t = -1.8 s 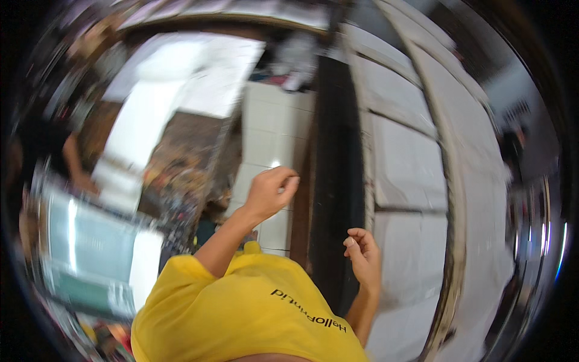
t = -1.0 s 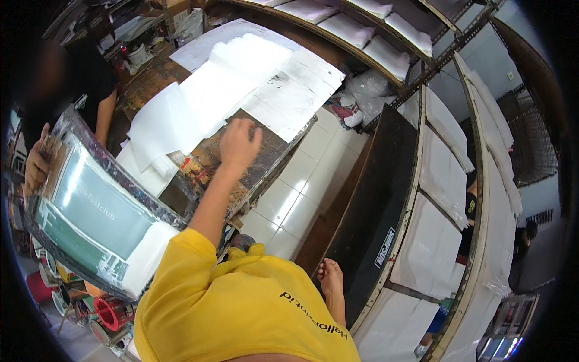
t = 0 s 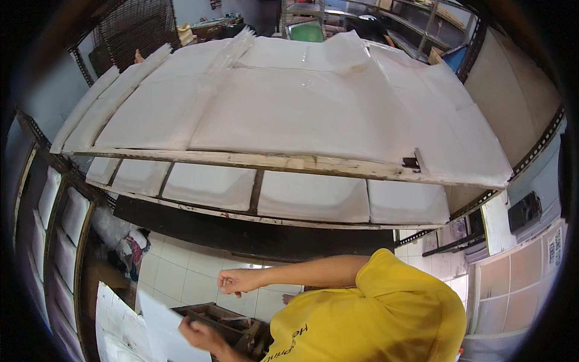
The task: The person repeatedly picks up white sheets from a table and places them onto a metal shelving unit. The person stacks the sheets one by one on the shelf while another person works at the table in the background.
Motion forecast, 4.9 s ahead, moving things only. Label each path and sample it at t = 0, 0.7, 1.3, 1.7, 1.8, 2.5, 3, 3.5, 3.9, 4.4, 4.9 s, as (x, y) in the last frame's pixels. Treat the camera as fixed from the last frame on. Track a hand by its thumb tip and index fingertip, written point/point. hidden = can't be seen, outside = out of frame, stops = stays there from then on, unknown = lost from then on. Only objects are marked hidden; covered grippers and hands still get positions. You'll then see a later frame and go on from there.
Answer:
white translucent plastic sheet: (167, 333) (271, 260) (395, 191) (397, 184) (397, 185) (400, 197) stops
white translucent plastic sheet: hidden hidden hidden hidden hidden hidden outside outside outside (179, 355) (245, 295)
left hand: (192, 327)/(186, 320) (301, 286)/(294, 277) (323, 292)/(318, 290) (330, 299)/(325, 298) (330, 299)/(325, 298) (324, 299)/(318, 299) (246, 328)/(242, 329) outside (173, 349)/(165, 347) (188, 326)/(189, 327) (287, 301)/(284, 299)
right hand: (220, 292)/(222, 289) (271, 249)/(264, 244) (416, 126)/(416, 126) (430, 137)/(431, 135) (430, 138)/(430, 136) (426, 133)/(426, 130) (335, 135)/(330, 132) (260, 224)/(258, 224) (268, 250)/(266, 250) (254, 282)/(253, 282) (263, 298)/(262, 294)

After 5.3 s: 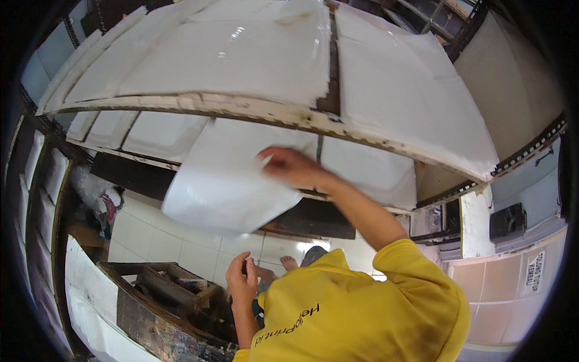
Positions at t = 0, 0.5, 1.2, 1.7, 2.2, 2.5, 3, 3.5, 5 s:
white translucent plastic sheet: (231, 186) (357, 171) (369, 172) (355, 164) stops
white translucent plastic sheet: hidden hidden hidden hidden outside outside (138, 322) (142, 212) (301, 143)
left hand: (251, 260)/(249, 253) (271, 261)/(270, 255) (263, 265)/(262, 261) (237, 264)/(235, 260) (164, 280)/(161, 280) (142, 320)/(136, 328) (146, 299)/(136, 295) (175, 246)/(172, 245) (216, 266)/(215, 268)
right hand: (269, 173)/(264, 162) (404, 173)/(406, 168) (416, 177)/(422, 169) (389, 150)/(390, 146) (196, 214)/(191, 212) (179, 245)/(174, 241) (163, 258)/(160, 252) (163, 238)/(162, 229) (351, 88)/(356, 85)

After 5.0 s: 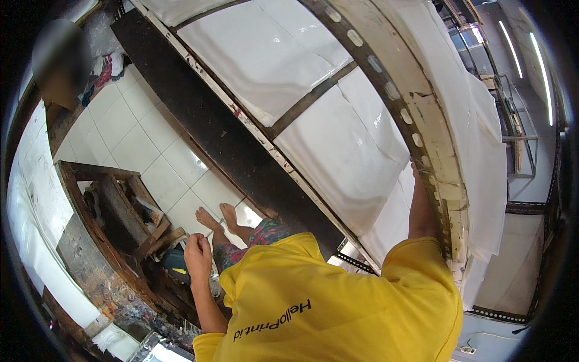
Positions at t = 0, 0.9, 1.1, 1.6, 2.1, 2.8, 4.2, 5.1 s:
white translucent plastic sheet: hidden outside outside outside (94, 311) (138, 187) (343, 156) (217, 37)
left hand: (204, 239)/(201, 239) (129, 254)/(125, 255) (106, 270)/(104, 270) (72, 266)/(71, 271) (84, 262)/(77, 262) (173, 209)/(171, 205) (132, 195)/(132, 195) (98, 227)/(97, 227)
right hand: (419, 151)/(422, 151) (281, 70)/(276, 62) (196, 105)/(191, 101) (188, 143)/(186, 140) (172, 182)/(171, 175) (169, 176)/(170, 167) (382, 202)/(388, 199) (183, 132)/(183, 125)

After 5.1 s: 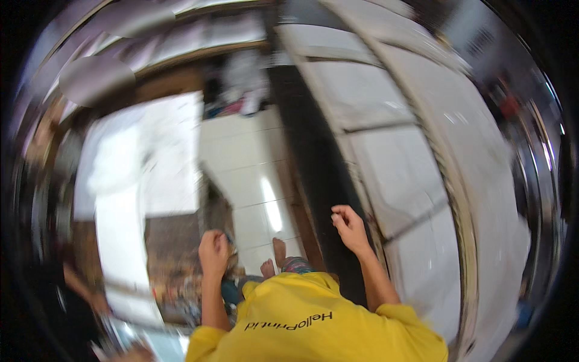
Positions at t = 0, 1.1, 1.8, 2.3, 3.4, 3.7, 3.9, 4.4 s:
white translucent plastic sheet: hidden (134, 320) (134, 320) (134, 277) (339, 131) (388, 167) (393, 190) (393, 196)
left hand: (223, 236)/(221, 235) (205, 256)/(194, 255) (170, 235)/(160, 235) (158, 249)/(148, 249) (204, 204)/(199, 198) (202, 209)/(191, 201) stops
right hand: (336, 217)/(336, 212) (281, 199)/(279, 197) (280, 196)/(277, 194) (272, 207)/(270, 204) (373, 135)/(373, 130) (451, 179)/(454, 179) (456, 197)/(458, 198) (457, 210)/(460, 211)

